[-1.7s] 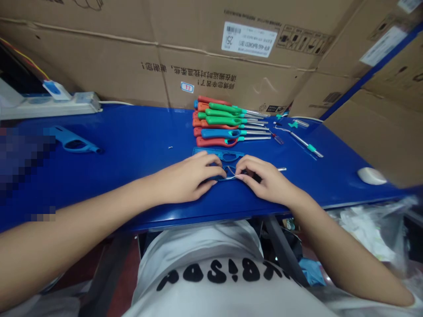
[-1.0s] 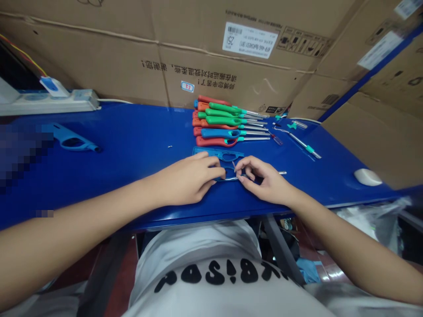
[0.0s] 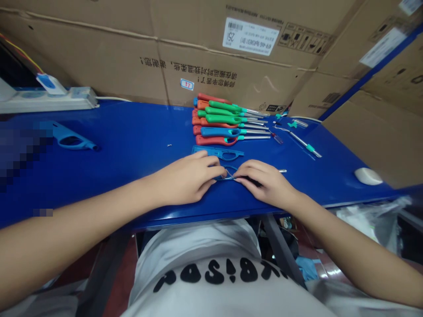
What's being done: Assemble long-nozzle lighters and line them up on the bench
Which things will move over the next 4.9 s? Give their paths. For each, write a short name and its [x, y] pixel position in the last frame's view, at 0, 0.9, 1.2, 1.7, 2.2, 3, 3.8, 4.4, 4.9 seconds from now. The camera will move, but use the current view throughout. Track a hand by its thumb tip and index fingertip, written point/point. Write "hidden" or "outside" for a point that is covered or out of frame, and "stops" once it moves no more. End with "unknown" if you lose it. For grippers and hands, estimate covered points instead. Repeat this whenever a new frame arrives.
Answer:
small green plastic trigger: [292, 124] [292, 124] [292, 124] [294, 124] [294, 123] [259, 147] [264, 148] [255, 156] [229, 171]
left hand: [214, 180]/[224, 179] [216, 178]/[223, 178] [216, 177]/[220, 177] [213, 178]/[219, 173] [215, 178]/[225, 172] [221, 178]/[229, 166] [221, 176]/[229, 167] [218, 177]/[225, 168] [218, 179]/[222, 172]
right hand: [239, 180]/[232, 180] [243, 179]/[237, 178] [245, 179]/[236, 177] [276, 129]/[273, 122] [283, 120]/[287, 117] [260, 152]/[254, 147] [253, 148]/[256, 150] [258, 157]/[262, 156] [239, 172]/[235, 176]

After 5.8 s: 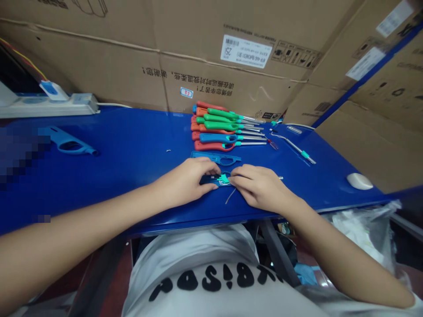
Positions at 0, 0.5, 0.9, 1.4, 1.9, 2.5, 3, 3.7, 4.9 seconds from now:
open blue lighter body with metal nozzle: [223, 183] [229, 181] stops
small silver piezo igniter: [293, 130] [291, 130] [290, 130] [233, 136] [218, 160] [223, 168] [219, 178] [222, 179] [223, 179]
left hand: [217, 185]/[220, 176] [215, 188]/[228, 176] [212, 184]/[227, 174] [226, 166]/[229, 154] [226, 166]/[231, 162] [229, 170]/[223, 180] [229, 187]/[224, 180] [231, 183]/[226, 181] [230, 185]/[228, 181]
right hand: [237, 184]/[230, 186] [286, 134]/[291, 123] [284, 131]/[288, 128] [239, 141]/[241, 143] [224, 172]/[221, 162] [231, 186]/[226, 189] [232, 182]/[227, 187] [233, 178]/[230, 183] [236, 180]/[226, 181]

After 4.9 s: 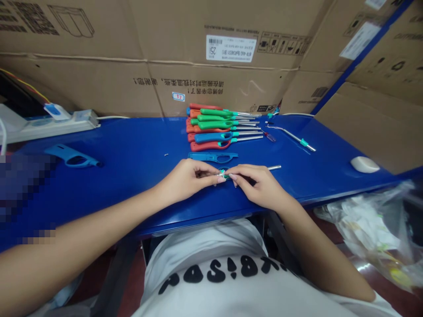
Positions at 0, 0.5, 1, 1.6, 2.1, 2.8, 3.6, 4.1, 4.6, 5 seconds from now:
small silver piezo igniter: [219, 176] [219, 176] [219, 176] [220, 177] [220, 177] [220, 177] [221, 174] [223, 173] [222, 175] [214, 169]
left hand: [226, 181]/[226, 178] [226, 181]/[225, 177] [226, 181]/[225, 177] [227, 182]/[225, 179] [228, 181]/[225, 179] [228, 182]/[226, 179] [227, 181]/[225, 176] [226, 176]/[226, 176] [226, 176]/[227, 176] [217, 172]/[216, 168]
right hand: [233, 176]/[223, 178] [232, 176]/[225, 178] [232, 177]/[223, 179] [232, 176]/[225, 181] [232, 175]/[227, 180] [231, 176]/[225, 181] [230, 173]/[227, 177] [231, 170]/[230, 175] [229, 171]/[229, 177] [247, 166]/[241, 164]

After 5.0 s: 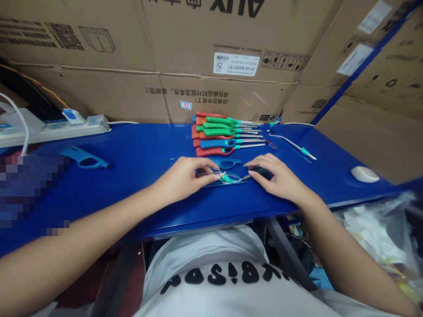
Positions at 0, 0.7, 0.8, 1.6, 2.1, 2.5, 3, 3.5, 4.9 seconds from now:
small silver piezo igniter: [219, 174] [217, 178] [217, 179] [215, 180] [214, 180] [213, 180] [213, 182] [212, 181] hidden
left hand: [222, 177]/[220, 173] [218, 179]/[213, 179] [217, 180]/[213, 180] [213, 181]/[211, 180] [211, 183]/[211, 183] [211, 184]/[211, 183] [209, 185]/[209, 182] [209, 185]/[210, 179] [217, 182]/[221, 184]
right hand: [250, 173]/[244, 170] [250, 180]/[250, 180] [250, 181]/[251, 180] [250, 180]/[245, 184] [251, 180]/[246, 184] [235, 195]/[223, 176] [229, 198]/[217, 184] [236, 186]/[227, 169] [239, 167]/[231, 165]

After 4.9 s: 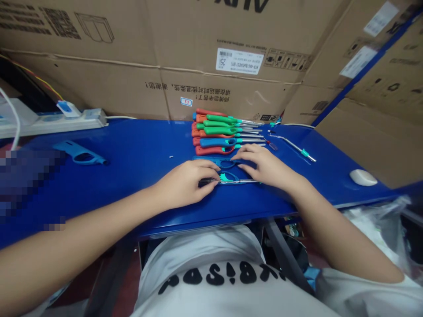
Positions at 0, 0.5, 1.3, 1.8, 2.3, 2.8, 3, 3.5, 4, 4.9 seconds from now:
blue lighter cover half: [219, 162] [219, 164] [216, 178] [216, 178] [217, 179] [216, 176] [217, 176] [217, 169] stops
left hand: [217, 181]/[220, 183] [210, 172]/[218, 159] [207, 184]/[209, 177] [206, 184]/[208, 177] [205, 184]/[208, 178] [208, 179]/[209, 176] [208, 180]/[209, 176] [209, 173]/[209, 170] [208, 176]/[207, 169] [207, 177]/[207, 170]
right hand: [239, 166]/[231, 164] [234, 164]/[230, 157] [225, 185]/[219, 173] [225, 186]/[221, 173] [224, 188]/[222, 175] [237, 183]/[236, 176] [238, 186]/[235, 182] [239, 185]/[232, 182] [236, 190]/[229, 186] [234, 190]/[228, 183]

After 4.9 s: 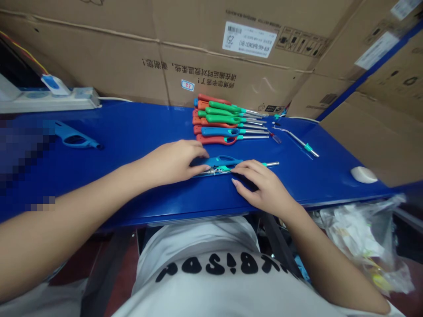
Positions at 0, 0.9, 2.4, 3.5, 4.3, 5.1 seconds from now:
open blue lighter body with metal nozzle: [223, 171] [223, 170] [222, 169] [222, 148] [222, 151] [222, 155]
blue lighter cover half: [216, 161] [216, 160] [216, 165] [217, 144] [218, 148] [218, 152]
small green plastic trigger: [223, 168] [222, 168] [221, 163] hidden hidden [215, 153]
left hand: [208, 167]/[207, 160] [208, 166]/[207, 159] [204, 173]/[204, 164] [209, 149]/[208, 145] [214, 154]/[220, 145] [210, 157]/[218, 146]
right hand: [235, 181]/[229, 174] [234, 179]/[227, 173] [244, 169]/[240, 164] [232, 148]/[233, 146] [232, 150]/[228, 136] [233, 153]/[231, 154]

